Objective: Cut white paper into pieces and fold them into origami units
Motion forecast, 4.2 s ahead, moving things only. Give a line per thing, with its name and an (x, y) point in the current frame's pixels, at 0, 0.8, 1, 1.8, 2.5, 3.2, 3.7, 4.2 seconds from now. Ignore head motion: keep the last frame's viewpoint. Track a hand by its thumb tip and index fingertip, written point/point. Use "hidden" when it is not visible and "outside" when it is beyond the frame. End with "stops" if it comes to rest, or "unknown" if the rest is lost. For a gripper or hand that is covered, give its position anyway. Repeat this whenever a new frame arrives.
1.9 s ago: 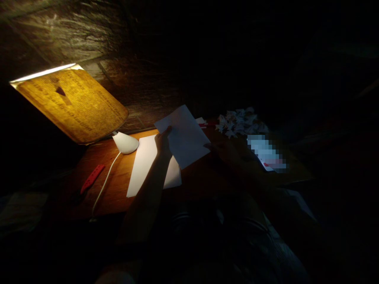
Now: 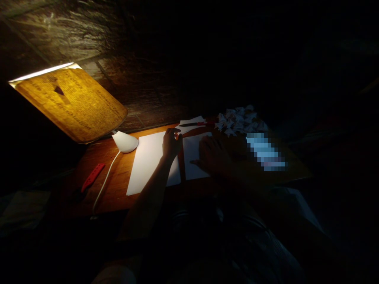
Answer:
left hand: (178, 135)/(181, 133) (176, 144)/(182, 141) (176, 143)/(182, 142) (176, 143)/(181, 142) (183, 141)/(186, 138) (190, 146)/(198, 137) (168, 140)/(174, 142) (173, 140)/(179, 141)

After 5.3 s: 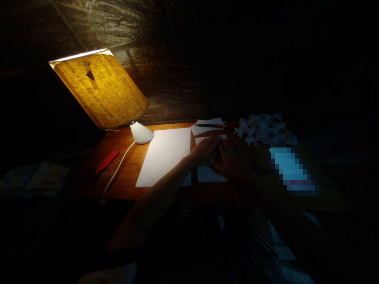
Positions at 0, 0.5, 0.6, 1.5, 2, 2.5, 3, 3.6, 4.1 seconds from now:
right hand: (207, 162)/(216, 142) (207, 160)/(220, 140) (207, 159)/(220, 140) (209, 158)/(220, 141) (211, 159)/(221, 142) (208, 158)/(221, 142) (209, 158)/(222, 141) stops

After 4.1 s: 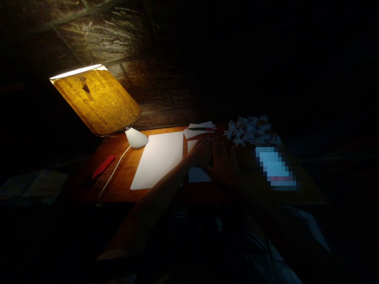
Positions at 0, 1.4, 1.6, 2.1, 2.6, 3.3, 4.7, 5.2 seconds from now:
left hand: (209, 152)/(217, 140) (211, 152)/(218, 141) (212, 152)/(220, 141) (213, 153)/(219, 141) (213, 153)/(219, 141) (212, 153)/(219, 141) (212, 153)/(220, 147) (211, 153)/(221, 149)
right hand: (199, 162)/(213, 143) (204, 166)/(215, 147) (204, 169)/(215, 147) (205, 170)/(213, 149) (208, 175)/(214, 158) (214, 186)/(216, 168) (204, 174)/(216, 153) (204, 174)/(213, 159)

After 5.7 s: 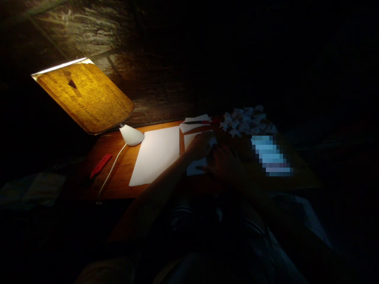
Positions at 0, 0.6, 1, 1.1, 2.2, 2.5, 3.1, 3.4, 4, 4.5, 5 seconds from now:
right hand: (202, 166)/(210, 153) (202, 167)/(210, 152) (216, 147)/(215, 146) (218, 144)/(215, 143) (217, 138)/(218, 138) (216, 138)/(219, 138) (218, 143)/(220, 142) (219, 143)/(221, 144) (221, 148)/(223, 149) (223, 152)/(225, 153) (224, 159)/(228, 158)

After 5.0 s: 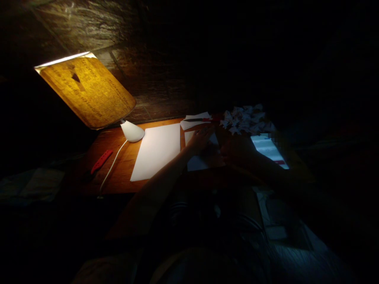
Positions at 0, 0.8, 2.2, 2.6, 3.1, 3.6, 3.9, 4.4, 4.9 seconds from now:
left hand: (207, 141)/(214, 129) (207, 142)/(214, 129) (212, 143)/(216, 139) (212, 141)/(215, 137) (209, 135)/(214, 132) (214, 135)/(213, 130) (215, 136)/(214, 128) (200, 146)/(201, 133) (196, 148)/(198, 133)
right hand: (224, 155)/(227, 155) (225, 161)/(225, 157) (207, 169)/(216, 149) (207, 169)/(215, 149) (207, 169)/(215, 149) (208, 170)/(215, 149) (206, 171)/(213, 149) (213, 154)/(214, 147) (206, 135)/(209, 128)

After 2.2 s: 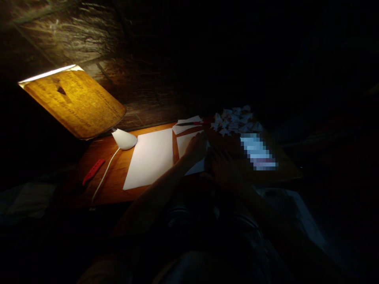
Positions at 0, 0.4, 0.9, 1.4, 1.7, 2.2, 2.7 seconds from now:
left hand: (204, 146)/(208, 141) (204, 144)/(206, 140) (200, 138)/(205, 135) (206, 138)/(205, 133) (207, 138)/(205, 131) (192, 150)/(193, 136) (188, 152)/(189, 137)
right hand: (200, 172)/(207, 152) (199, 172)/(207, 152) (199, 172)/(207, 152) (200, 173)/(206, 152) (199, 174)/(205, 152) (205, 157)/(205, 150) (198, 138)/(200, 131)

